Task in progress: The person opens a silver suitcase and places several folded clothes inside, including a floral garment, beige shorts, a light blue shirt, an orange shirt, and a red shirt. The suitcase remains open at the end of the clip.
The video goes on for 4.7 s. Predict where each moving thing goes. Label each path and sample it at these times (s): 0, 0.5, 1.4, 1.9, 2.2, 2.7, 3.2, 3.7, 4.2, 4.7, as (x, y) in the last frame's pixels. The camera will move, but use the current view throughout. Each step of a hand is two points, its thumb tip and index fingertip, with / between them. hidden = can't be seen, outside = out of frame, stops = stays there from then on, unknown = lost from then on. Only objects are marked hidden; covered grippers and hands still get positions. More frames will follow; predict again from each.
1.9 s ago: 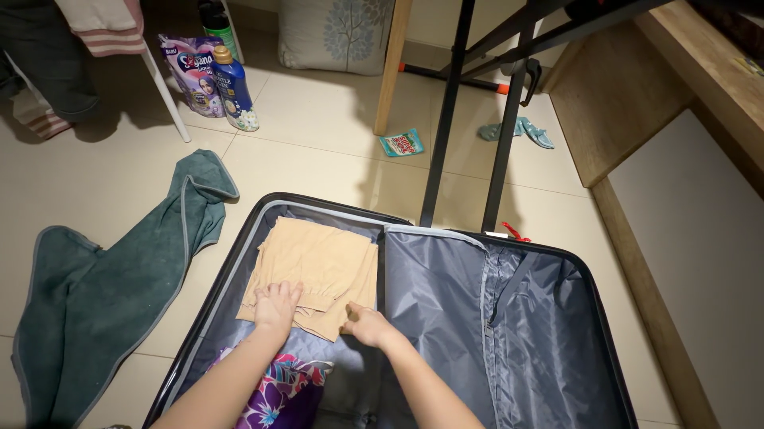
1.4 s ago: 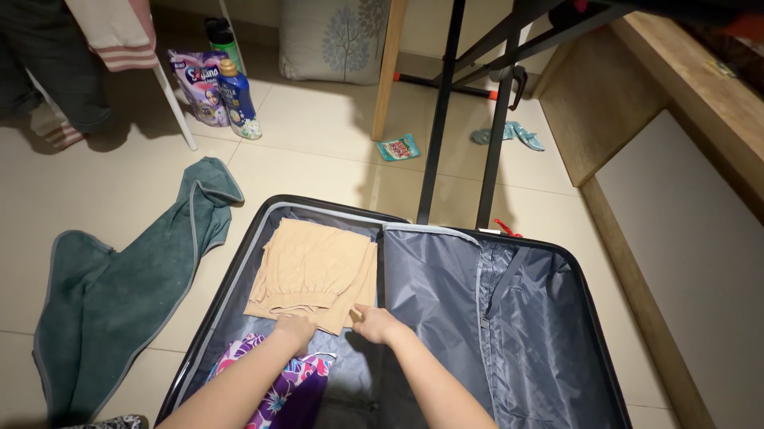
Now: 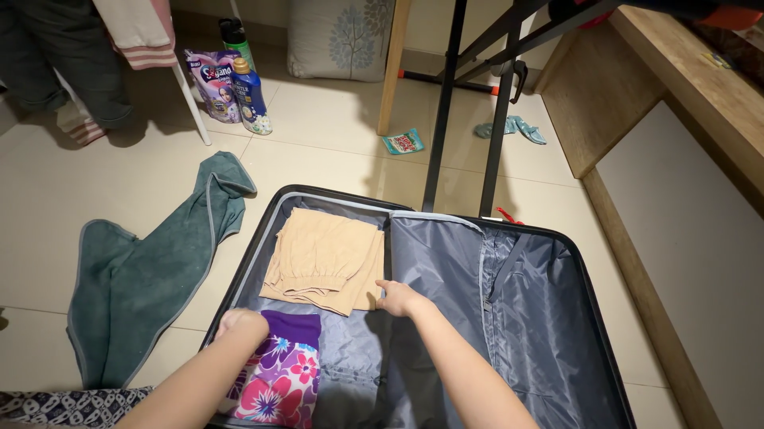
purple floral garment: (275, 372) (269, 357) (270, 319) stops
left hand: (257, 329)/(248, 329) (314, 425)/(335, 371) (300, 383)/(325, 330) (348, 330)/(343, 292) (368, 297)/(356, 270) (396, 270)/(390, 252) (422, 222)/(412, 220) (558, 240)/(567, 224) outside unknown
right hand: (379, 304)/(379, 280) (378, 301)/(379, 277) (379, 299)/(380, 276) (378, 300)/(382, 277) (377, 292)/(381, 270) (396, 263)/(396, 251) (436, 221)/(431, 225) (633, 201)/(585, 224) outside unknown

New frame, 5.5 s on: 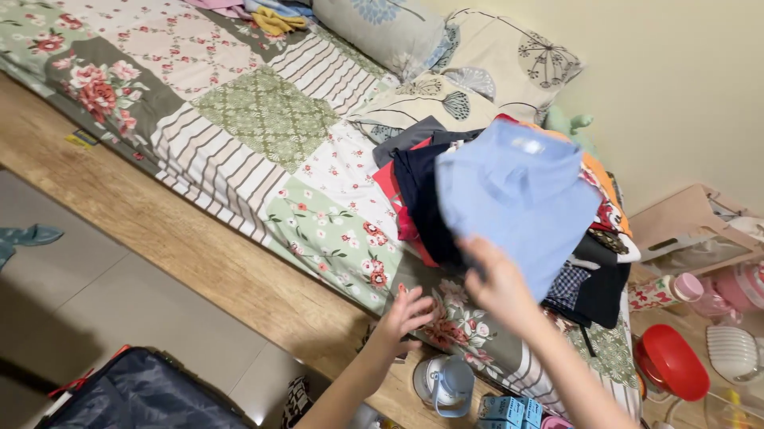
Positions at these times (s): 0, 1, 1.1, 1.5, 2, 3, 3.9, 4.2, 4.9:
light blue collared shirt: (521, 203) outside outside outside outside outside outside outside outside
left hand: (398, 293)/(418, 292) outside outside outside outside outside outside outside outside
right hand: (476, 275)/(463, 241) outside/(176, 425) outside outside outside outside outside outside outside

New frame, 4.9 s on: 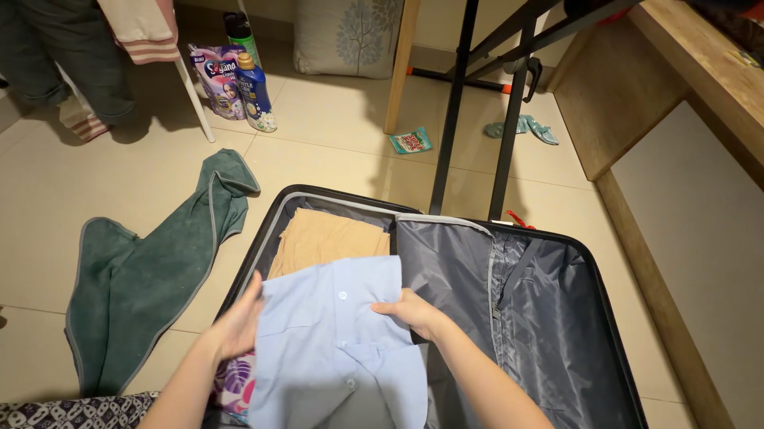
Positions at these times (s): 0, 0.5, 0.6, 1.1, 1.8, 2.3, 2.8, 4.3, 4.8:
light blue collared shirt: (338, 340) (334, 292) (330, 274) (336, 281) (331, 273) stops
left hand: (257, 276)/(297, 299) (276, 240)/(283, 234) (263, 225)/(264, 221) (290, 306)/(273, 293) (318, 325)/(312, 298) (294, 324)/(279, 301) (297, 357)/(267, 322) (285, 339)/(275, 308) (306, 321)/(288, 290)
right hand: (372, 307)/(369, 300) (397, 253)/(391, 247) (398, 252)/(421, 247) (366, 329)/(387, 312) (380, 311)/(386, 279) (379, 326)/(397, 293) (328, 367)/(314, 332) (354, 324)/(360, 302) (363, 351)/(366, 323)

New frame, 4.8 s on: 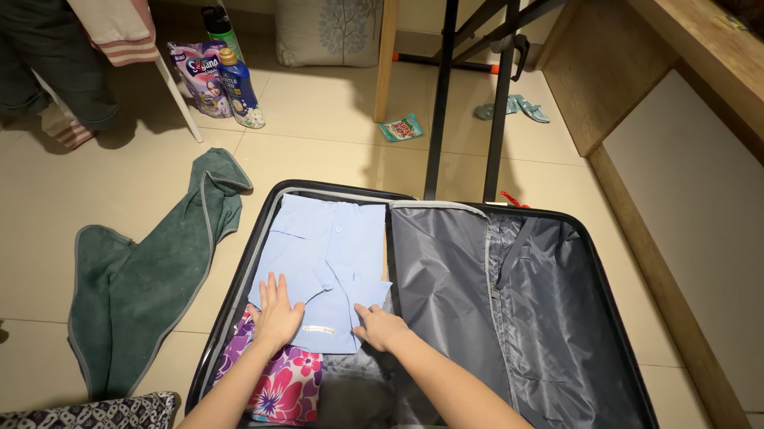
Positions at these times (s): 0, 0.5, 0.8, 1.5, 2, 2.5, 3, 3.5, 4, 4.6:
left hand: (299, 305)/(279, 276) (334, 276)/(318, 259) (345, 268)/(333, 255) (370, 243)/(367, 234) (438, 224)/(431, 243) outside/(745, 290) outside outside unknown
right hand: (356, 331)/(359, 304) (360, 306)/(362, 279) (368, 292)/(368, 267) (382, 244)/(382, 222) (477, 261)/(494, 216) outside unknown

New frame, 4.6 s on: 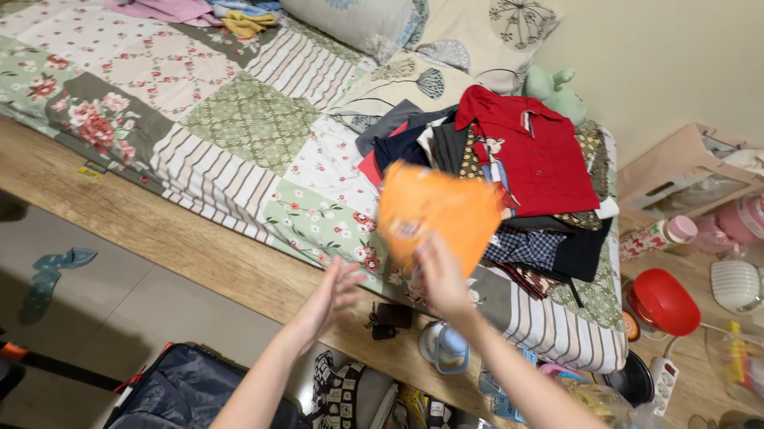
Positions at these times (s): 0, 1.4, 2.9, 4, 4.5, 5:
orange shirt with red mask print: (438, 220) outside outside outside outside outside
left hand: (335, 264)/(355, 268) outside outside outside outside outside
right hand: (420, 246)/(412, 244) outside outside outside outside outside

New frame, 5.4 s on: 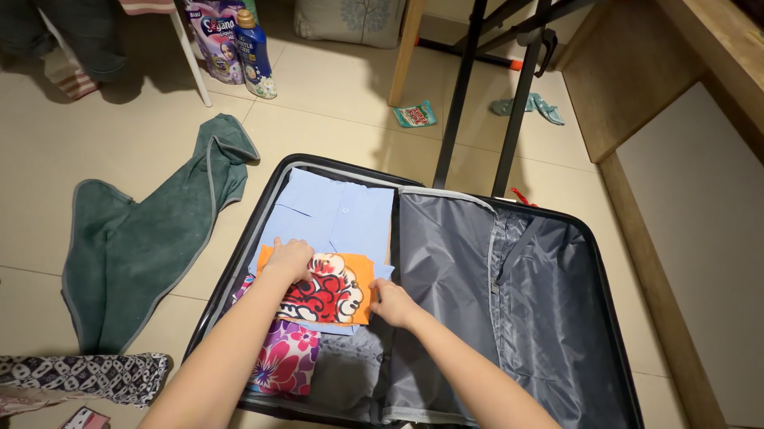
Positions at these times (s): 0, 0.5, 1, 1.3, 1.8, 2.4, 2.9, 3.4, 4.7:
orange shirt with red mask print: (320, 286) (324, 284) (342, 272) (355, 276) (343, 302) (356, 326) (363, 331) (357, 339) (355, 356)
left hand: (308, 282)/(307, 259) (306, 272)/(311, 258) (315, 283)/(322, 266) (355, 317)/(359, 289) (300, 277)/(304, 279) (324, 320)/(331, 281) (320, 303)/(344, 268) (300, 239)/(299, 255) (362, 325)/(364, 304)
right hand: (371, 305)/(372, 285) (376, 260)/(374, 269) (385, 263)/(386, 285) (361, 281)/(364, 272) (371, 288)/(362, 279) (376, 329)/(390, 313) (388, 339)/(392, 320) (388, 347)/(382, 331) (375, 357)/(366, 322)

